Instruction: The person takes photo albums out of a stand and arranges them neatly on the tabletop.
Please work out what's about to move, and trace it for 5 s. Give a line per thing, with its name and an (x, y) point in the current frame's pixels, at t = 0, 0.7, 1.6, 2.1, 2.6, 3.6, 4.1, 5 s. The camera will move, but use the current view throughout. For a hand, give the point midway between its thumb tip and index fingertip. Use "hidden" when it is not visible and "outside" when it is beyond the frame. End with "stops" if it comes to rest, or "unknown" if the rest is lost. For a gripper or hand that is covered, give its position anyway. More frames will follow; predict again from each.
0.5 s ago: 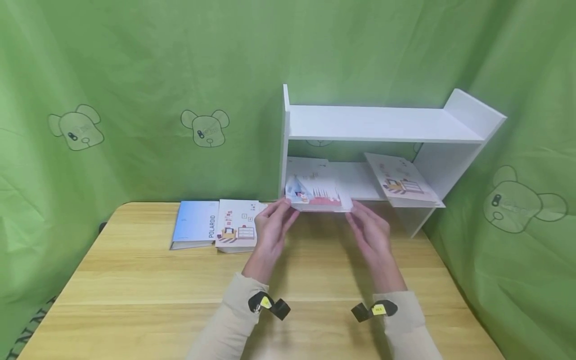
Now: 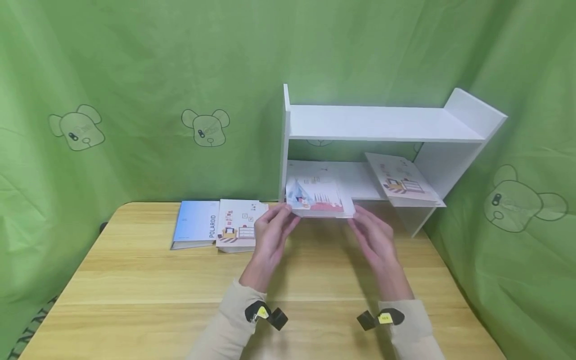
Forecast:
photo album with blue tent cover: (318, 189) (320, 196) (326, 208) (325, 216) (321, 223) (309, 234) (301, 235) (286, 239)
left hand: (305, 206) (303, 210) (305, 223) (302, 225) (298, 229) (287, 238) (280, 241) (265, 245)
right hand: (367, 210) (368, 218) (374, 221) (373, 229) (370, 236) (358, 244) (350, 244) (335, 246)

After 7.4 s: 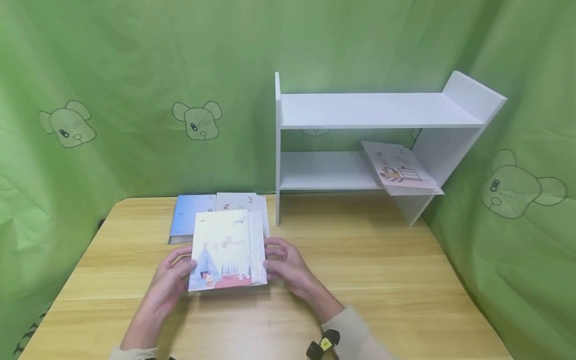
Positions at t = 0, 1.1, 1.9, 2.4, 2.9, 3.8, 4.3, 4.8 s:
photo album with blue tent cover: (229, 249) (207, 264) (193, 278) (189, 280) (188, 283) (186, 289) (189, 285) (183, 287)
left hand: (211, 255) (192, 262) (176, 278) (172, 281) (175, 282) (174, 283) (173, 280) (173, 265)
right hand: (278, 253) (259, 262) (244, 277) (239, 280) (238, 282) (240, 278) (242, 277) (254, 268)

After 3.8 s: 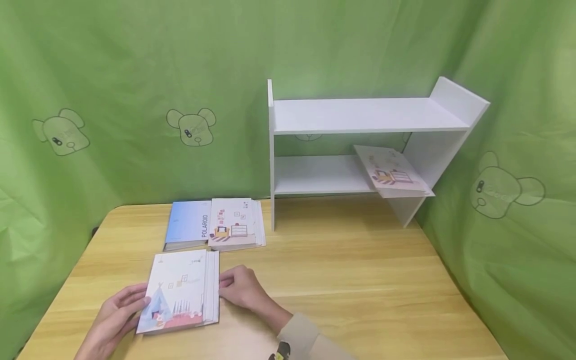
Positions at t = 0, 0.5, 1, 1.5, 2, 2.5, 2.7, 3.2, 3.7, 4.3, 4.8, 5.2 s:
left hand: (169, 290) (168, 287) (168, 271) (180, 264) (202, 251) (224, 245) (230, 244) (247, 242) (261, 240) (273, 238) (288, 235) (300, 233)
right hand: (236, 283) (238, 282) (249, 272) (257, 266) (276, 254) (291, 246) (295, 244) (308, 240) (317, 239) (329, 238) (340, 236) (353, 237)

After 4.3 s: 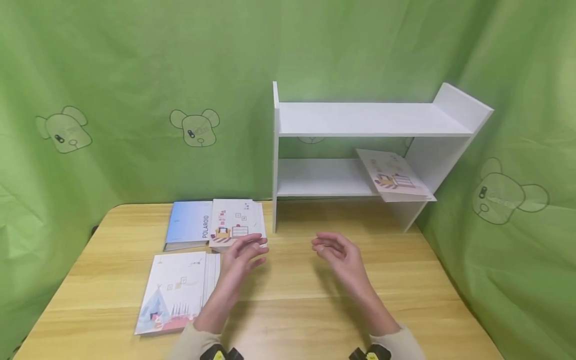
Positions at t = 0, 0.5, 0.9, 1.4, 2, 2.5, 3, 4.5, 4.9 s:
left hand: (275, 240) (290, 237) (303, 235) (315, 232) (330, 227) (342, 223) (355, 218) (378, 199) (382, 195)
right hand: (331, 240) (342, 239) (355, 240) (369, 237) (384, 233) (394, 230) (407, 224) (439, 208) (449, 203)

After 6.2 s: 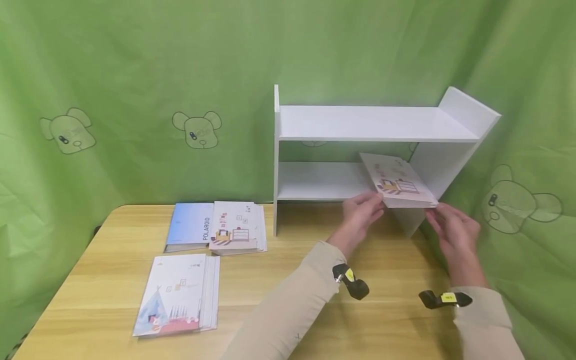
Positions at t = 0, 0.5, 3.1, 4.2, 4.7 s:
photo album with yellow armchair cover: (397, 181) (396, 181) (392, 201) (386, 216) (382, 222)
left hand: (395, 195) (392, 193) (379, 216) (371, 232) (366, 238)

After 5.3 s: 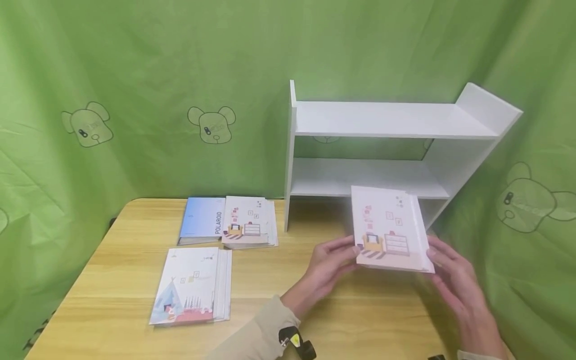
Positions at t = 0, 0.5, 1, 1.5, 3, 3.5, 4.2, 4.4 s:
photo album with yellow armchair cover: (390, 228) (382, 233) (376, 237) (368, 240) (336, 250) (326, 253) (314, 259) (310, 262)
left hand: (370, 243) (364, 248) (358, 252) (350, 255) (318, 259) (307, 263) (295, 268) (291, 268)
right hand: (439, 245) (431, 249) (426, 254) (417, 256) (382, 263) (373, 264) (362, 270) (357, 273)

